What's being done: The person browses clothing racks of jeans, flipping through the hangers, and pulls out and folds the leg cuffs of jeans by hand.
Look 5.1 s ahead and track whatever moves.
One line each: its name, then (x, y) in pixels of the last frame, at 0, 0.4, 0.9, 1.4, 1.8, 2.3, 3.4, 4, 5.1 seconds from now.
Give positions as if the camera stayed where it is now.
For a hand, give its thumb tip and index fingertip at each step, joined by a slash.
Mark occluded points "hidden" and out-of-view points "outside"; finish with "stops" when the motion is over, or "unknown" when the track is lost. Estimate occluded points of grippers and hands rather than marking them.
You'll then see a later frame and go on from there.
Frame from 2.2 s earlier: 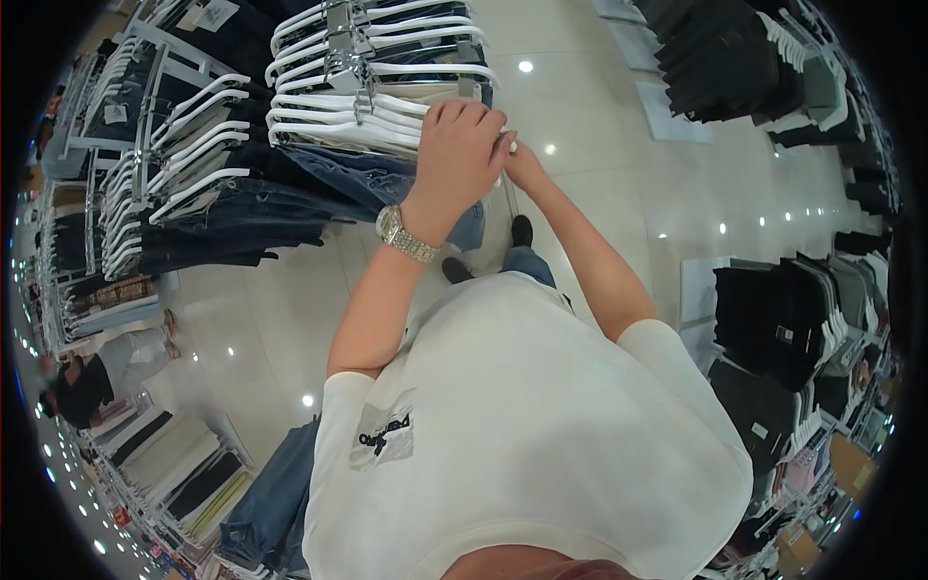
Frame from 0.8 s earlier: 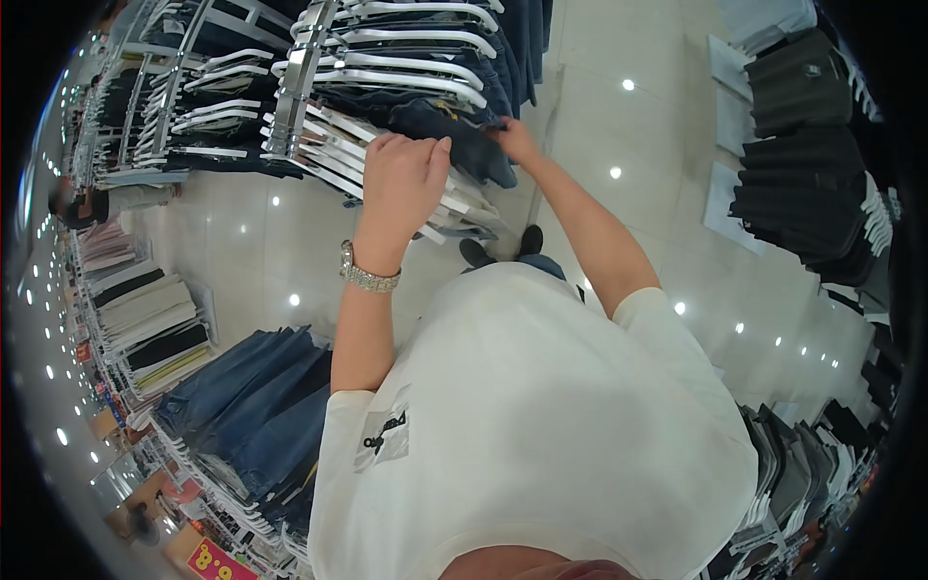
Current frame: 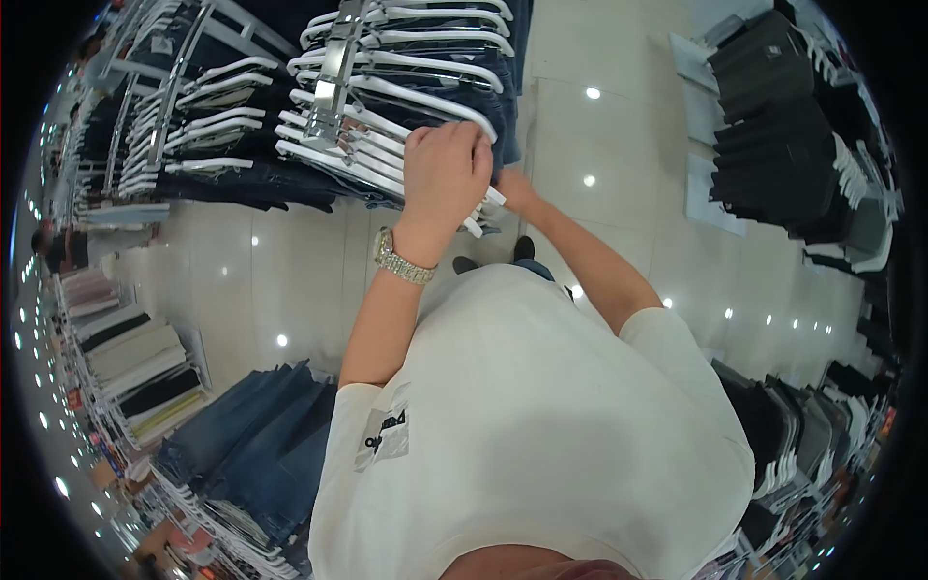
bunch of blue and beige jeans on white hangers: (377, 162) (386, 162) (376, 163) (381, 160) (380, 158) (378, 159) (411, 130) (409, 117) (403, 124)
dark blue jeans on white hanger: (435, 116) (414, 108) (396, 111) (406, 106) (402, 109) hidden hidden hidden hidden
dark blue jeans on white hanger: (450, 80) (450, 80) (461, 99) (464, 107) (470, 105) (430, 93) hidden hidden hidden
dark blue jeans on white hanger: hidden hidden hidden hidden hidden hidden (520, 7) (520, 7) (487, 47)
left hand: (483, 139)/(477, 140) (475, 135)/(470, 131) (468, 140)/(463, 142) (470, 135)/(467, 140) (470, 135)/(467, 139) (464, 132)/(465, 130) (465, 92)/(463, 82) (464, 92)/(453, 60) (473, 89)/(463, 63)
right hand: (481, 188)/(491, 188) (469, 213)/(473, 211) (489, 134)/(496, 111) (470, 154)/(468, 160) (486, 147)/(485, 152) (478, 195)/(483, 193) (515, 148)/(513, 141) (482, 157)/(476, 152) (476, 117)/(481, 114)

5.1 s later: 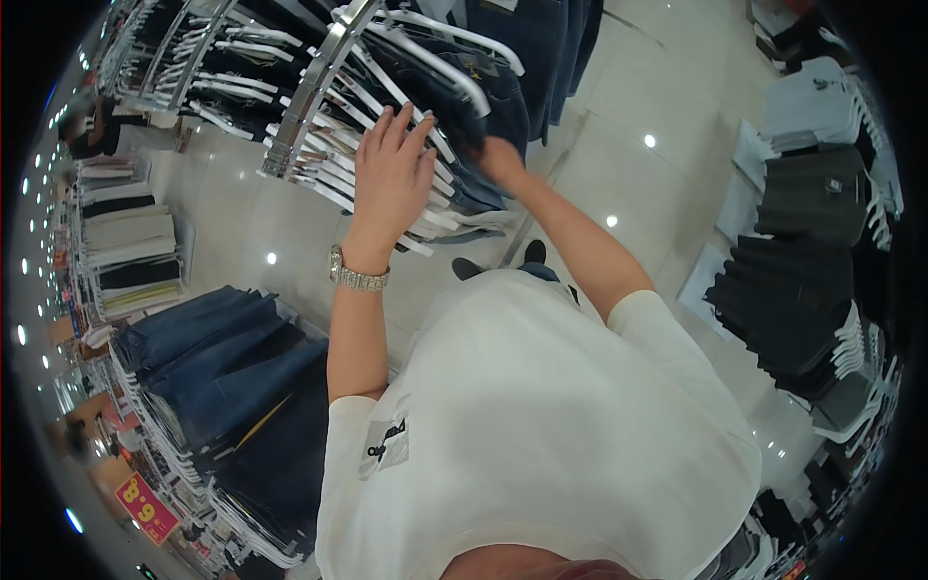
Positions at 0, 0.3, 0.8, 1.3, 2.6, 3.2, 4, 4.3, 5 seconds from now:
blue studded flared jeans on white hanger: hidden hidden hidden hidden (470, 96) (470, 96) (460, 114) (464, 119) (466, 82)
bunch of blue and beige jeans on white hangers: (348, 174) (348, 176) (344, 173) (347, 174) (356, 178) (361, 166) stops
dark blue jeans on white hanger: (457, 109) (456, 117) (458, 130) (430, 168) (399, 178) hidden hidden hidden hidden
dark blue jeans on white hanger: hidden hidden hidden (478, 115) (475, 118) (469, 126) (444, 128) stops
left hand: (428, 151)/(430, 119) (428, 153)/(430, 121) (429, 154)/(433, 122) (425, 154)/(427, 124) (423, 158)/(425, 126) (422, 159)/(423, 136) (421, 160)/(415, 136) stops
right hand: (470, 151)/(479, 148) (451, 173)/(451, 172) (454, 174)/(457, 171) (505, 133)/(511, 132) (491, 146)/(493, 143) (483, 130)/(484, 124) (437, 110)/(437, 97) (436, 99)/(434, 92) (383, 23)/(398, 25)

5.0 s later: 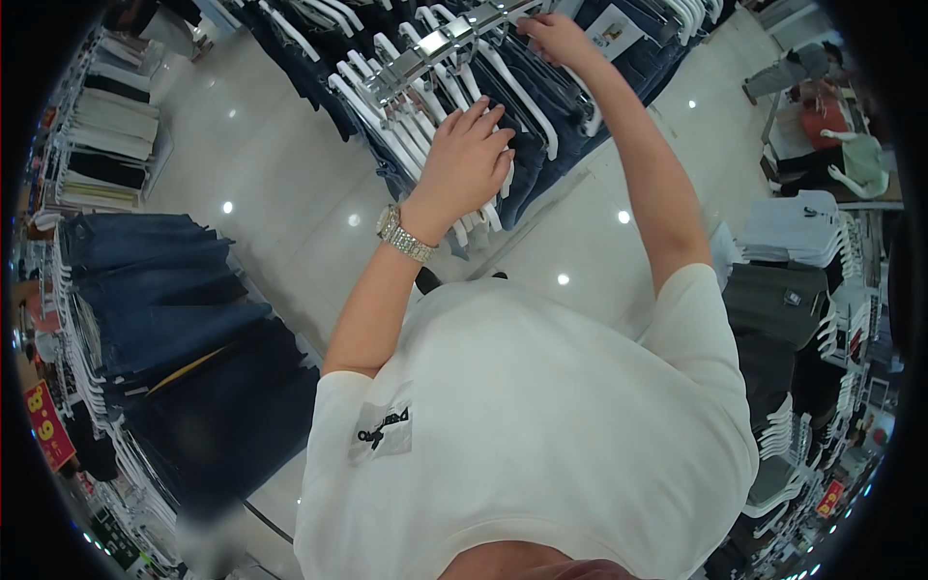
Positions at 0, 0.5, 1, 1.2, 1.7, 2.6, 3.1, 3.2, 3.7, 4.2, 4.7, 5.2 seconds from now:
blue studded flared jeans on white hanger: (558, 109) (619, 165) (697, 235) (690, 259) (603, 258) (444, 415) (428, 419) (416, 420) (373, 377) (334, 292) (351, 215) (340, 173)
left hand: (506, 151)/(509, 132) (509, 154)/(514, 132) (527, 157)/(536, 121) (588, 224)/(593, 179) (509, 260)/(513, 261) (371, 375)/(388, 363) (409, 368)/(426, 347) (417, 385)/(437, 363) (362, 357)/(389, 349) (304, 300)/(318, 279) (312, 216)/(319, 215) (311, 184)/(317, 183)
right hand: (516, 24)/(520, 32) (683, 113)/(683, 126) (778, 216)/(786, 207) (778, 243)/(793, 221) (720, 213)/(731, 209) (657, 379)/(638, 320) (518, 434)/(525, 394) (430, 422)/(454, 394) (375, 316)/(396, 334) (363, 197)/(387, 185) (376, 170)/(398, 165) (371, 157)/(392, 149)

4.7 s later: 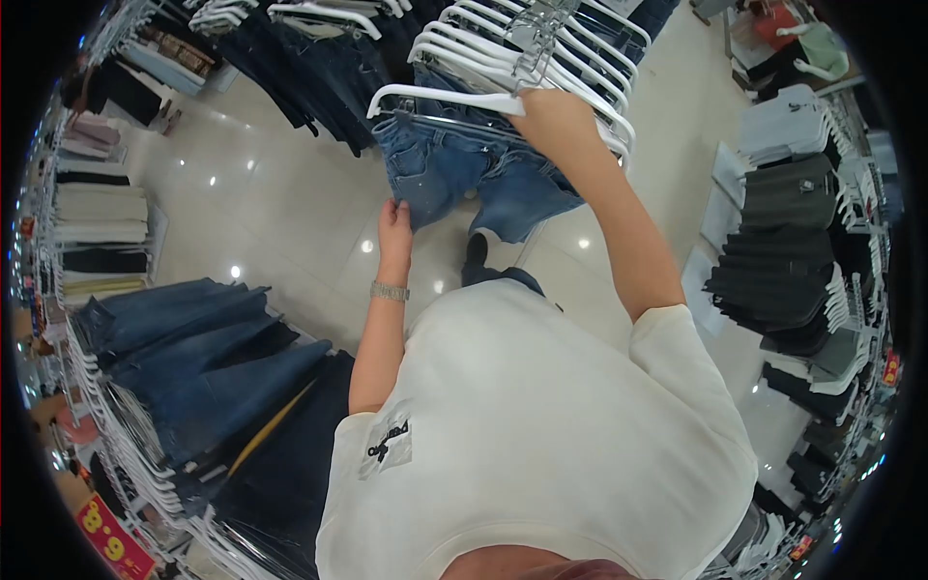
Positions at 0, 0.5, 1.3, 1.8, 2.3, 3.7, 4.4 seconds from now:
blue studded flared jeans on white hanger: (476, 174) (445, 142) (435, 132) (424, 141) (425, 162) (442, 208) (412, 227)
left hand: (405, 200)/(411, 199) (390, 170)/(394, 169) (381, 147)/(389, 147) (355, 157)/(365, 160) (364, 176)/(365, 167) (354, 203)/(361, 211) (316, 237)/(324, 242)
right hand: (512, 115)/(528, 109) (500, 106)/(514, 98) (515, 92)/(523, 83) (490, 98)/(512, 91) (570, 161)/(592, 141) (495, 273)/(485, 276) (423, 336)/(435, 330)

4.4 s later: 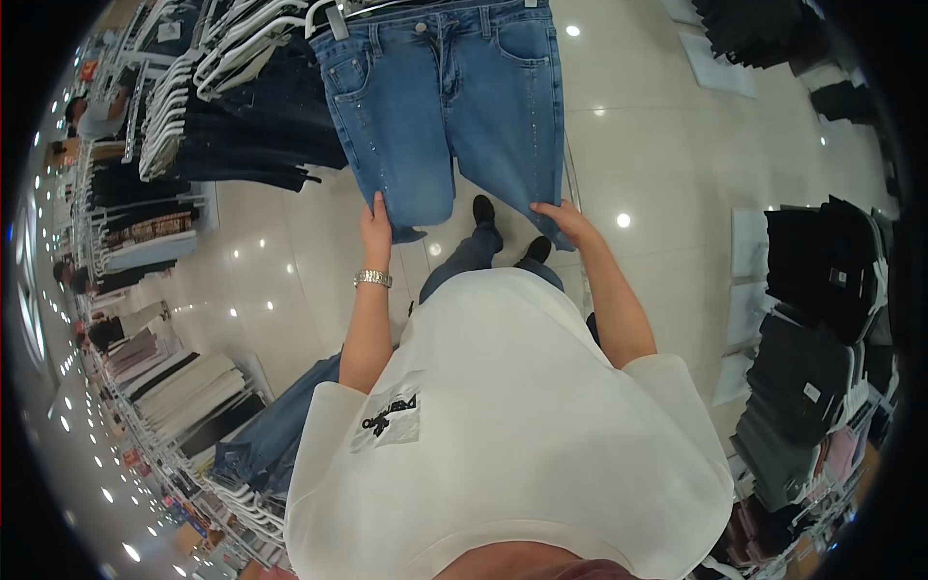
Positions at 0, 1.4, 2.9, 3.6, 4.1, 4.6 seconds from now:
blue studded flared jeans on white hanger: (450, 123) (480, 139) (454, 187) (429, 203) (428, 185) (408, 187)
left hand: (376, 193)/(386, 199) (452, 235)/(464, 237) (401, 237)/(424, 235) (376, 237)/(402, 230) (380, 251)/(400, 242) (350, 241)/(371, 232)
right hand: (533, 206)/(540, 204) (482, 267)/(491, 262) (468, 265)/(467, 256) (476, 244)/(474, 230) (451, 259)/(451, 244) (457, 237)/(446, 225)

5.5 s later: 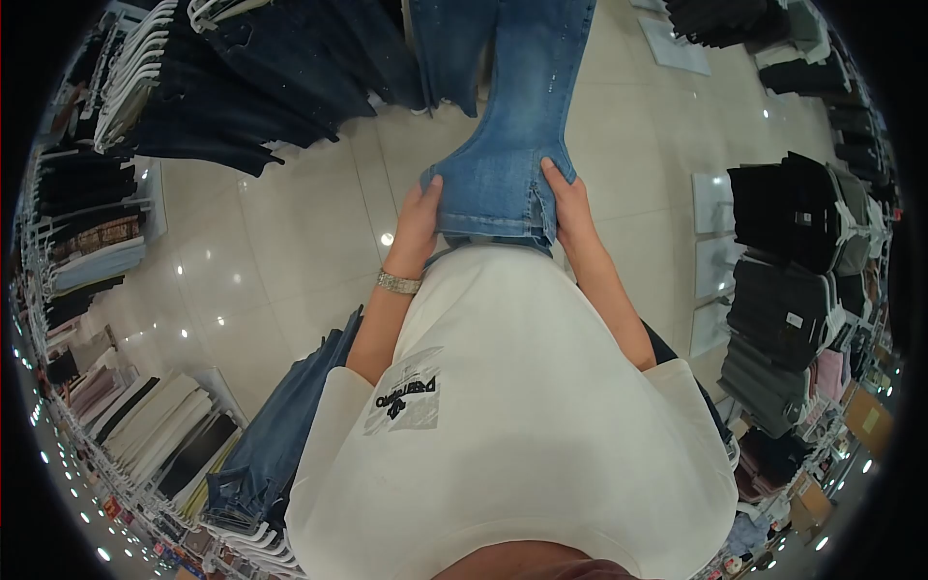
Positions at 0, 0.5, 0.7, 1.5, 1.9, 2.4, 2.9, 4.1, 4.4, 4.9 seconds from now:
blue studded flared jeans on white hanger: (515, 101) (516, 102) (513, 100) (515, 85) (515, 74) (517, 75) (517, 75) (512, 95) stops
left hand: (439, 178)/(451, 174) (435, 169)/(446, 165) (439, 177)/(447, 169) (436, 189)/(449, 160) (424, 163)/(438, 171) (419, 158)/(435, 169) (402, 156)/(443, 165) (432, 209)/(445, 181) (432, 211)/(445, 188) (433, 213)/(448, 193)
right hand: (546, 161)/(538, 156) (550, 156)/(536, 157) (552, 160)/(537, 160) (574, 162)/(561, 140) (563, 152)/(550, 147) (568, 147)/(556, 158) (585, 150)/(568, 164) (570, 165)/(567, 187) (566, 170)/(557, 183) (548, 182)/(537, 175)

